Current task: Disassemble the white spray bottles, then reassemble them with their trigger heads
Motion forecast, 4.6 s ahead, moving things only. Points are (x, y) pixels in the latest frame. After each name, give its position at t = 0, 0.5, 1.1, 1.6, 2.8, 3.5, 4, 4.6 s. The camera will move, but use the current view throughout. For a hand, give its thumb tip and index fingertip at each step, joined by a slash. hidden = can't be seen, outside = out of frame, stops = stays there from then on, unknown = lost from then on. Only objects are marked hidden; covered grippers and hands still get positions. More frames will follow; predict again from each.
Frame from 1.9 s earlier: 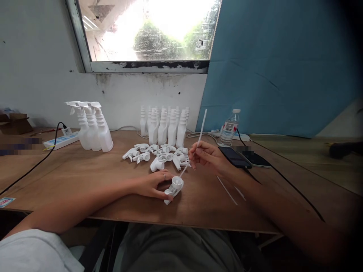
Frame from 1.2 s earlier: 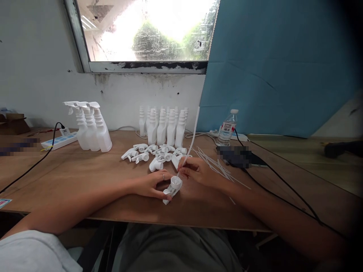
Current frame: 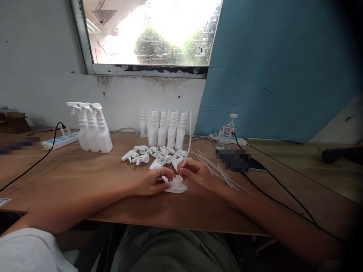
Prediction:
white trigger spray head: (176, 186) (176, 186) (175, 160) (239, 66) (194, 101) (184, 117) (182, 119) (179, 119)
thin white dip tube: (190, 144) (183, 147) (180, 125) (190, 100) hidden hidden hidden hidden
white plastic spray bottle: (153, 132) (153, 132) (153, 132) (155, 132) (176, 146) (179, 160) (175, 161) (174, 162)
left hand: (172, 186)/(174, 179) (171, 191)/(172, 181) (169, 151)/(168, 146) (156, 136)/(151, 130) (162, 153)/(163, 143) (178, 113)/(182, 107) (178, 115)/(177, 117) (174, 116)/(168, 120)
right hand: (182, 170)/(181, 173) (178, 172)/(178, 171) (186, 161)/(176, 158) (232, 75)/(231, 74) (197, 109)/(193, 113) (185, 123)/(182, 127) (181, 133)/(173, 132) (176, 127)/(171, 130)

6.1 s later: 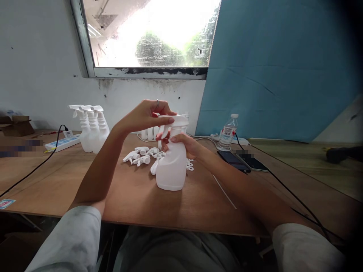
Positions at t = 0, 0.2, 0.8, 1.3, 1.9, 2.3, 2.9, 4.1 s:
white trigger spray head: (178, 122) (177, 122) (177, 122) (171, 121) (118, 102) (116, 105) (111, 110) (112, 111)
white plastic spray bottle: (172, 165) (171, 166) (172, 166) (168, 166) (125, 131) (122, 133) (116, 137) (117, 137)
white trigger spray head: (154, 168) (154, 168) (154, 168) (154, 168) (154, 168) (154, 168) (154, 168) (167, 176)
left hand: (174, 121)/(169, 122) (171, 121)/(173, 119) (169, 119)/(170, 120) (165, 117)/(165, 116) (116, 99)/(116, 100) unknown
right hand: (171, 141)/(167, 140) (169, 140)/(163, 139) (169, 142)/(164, 139) (164, 139)/(156, 133) (239, 88)/(245, 64) (246, 85)/(253, 59) (238, 92)/(240, 69) (191, 169)/(191, 169)

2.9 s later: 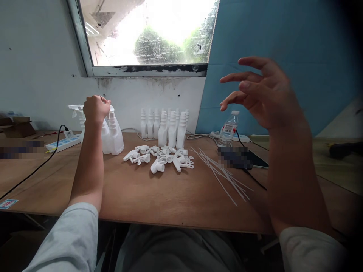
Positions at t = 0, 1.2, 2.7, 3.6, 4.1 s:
white trigger spray head: (157, 166) (167, 174) hidden (172, 182) (169, 180)
left hand: (110, 102)/(106, 103) (171, 181)/(171, 173) unknown
right hand: (237, 87)/(240, 64) (191, 167)/(192, 167) (179, 181)/(175, 180) (176, 184)/(173, 184) (175, 182)/(167, 174)

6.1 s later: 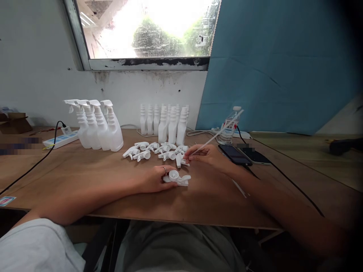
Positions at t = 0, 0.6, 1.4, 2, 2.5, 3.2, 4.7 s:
white trigger spray head: (177, 178) (177, 178) (177, 178) (177, 178) (177, 178) (176, 179) (171, 151)
thin white dip tube: (214, 137) (202, 142) (204, 142) (194, 134) (193, 134) (199, 145) (224, 139)
left hand: (177, 186)/(177, 175) (176, 185)/(179, 174) (176, 185)/(178, 175) (177, 185)/(179, 174) (177, 185)/(181, 174) (176, 185)/(179, 176) (172, 156)/(172, 140)
right hand: (189, 160)/(186, 158) (181, 166)/(179, 166) (180, 167)/(178, 169) (174, 166)/(174, 170) (175, 166)/(178, 166) (176, 170)/(178, 173) (181, 158)/(175, 155)

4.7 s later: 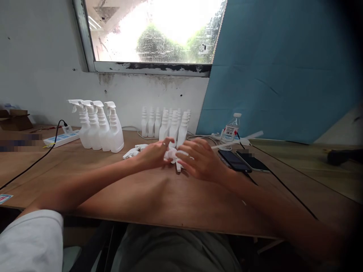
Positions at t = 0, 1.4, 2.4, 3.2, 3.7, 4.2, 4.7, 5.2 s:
white trigger spray head: (172, 154) (248, 65) (188, 92) (168, 113) stops
thin white dip tube: (226, 145) (199, 97) hidden hidden hidden hidden hidden hidden
white plastic spray bottle: (164, 127) (154, 126) (176, 140) (165, 150) stops
left hand: (173, 159)/(174, 143) (150, 132)/(151, 128) (167, 138)/(170, 136) (168, 114)/(174, 110) (166, 112)/(168, 111) (165, 113)/(166, 112) stops
right hand: (182, 162)/(177, 158) (228, 75)/(237, 73) (184, 100)/(184, 96) (167, 120)/(163, 120) (169, 120)/(165, 122) (164, 121)/(164, 120) stops

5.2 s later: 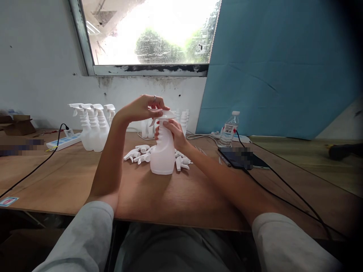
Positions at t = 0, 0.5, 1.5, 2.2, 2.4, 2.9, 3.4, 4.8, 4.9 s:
white trigger spray head: (165, 115) (165, 115) (165, 115) (165, 116) (164, 115) (161, 116) (137, 104) (117, 108) (117, 108)
white plastic spray bottle: (163, 152) (163, 152) (163, 152) (164, 153) (164, 153) (162, 153) (145, 141) (123, 137) (123, 137)
left hand: (163, 115)/(163, 114) (163, 115)/(162, 115) (164, 115)/(165, 115) (116, 119)/(112, 117) (113, 119)/(108, 118) (148, 112)/(151, 105) (135, 104)/(132, 102) (120, 108)/(114, 108) (119, 108)/(114, 108)
right hand: (162, 121)/(162, 122) (161, 123)/(162, 124) (160, 121)/(162, 125) (158, 131)/(155, 131) (157, 130)/(156, 129) (154, 135)/(148, 128) (166, 128)/(162, 118) (210, 94)/(204, 95) (210, 94)/(204, 95)

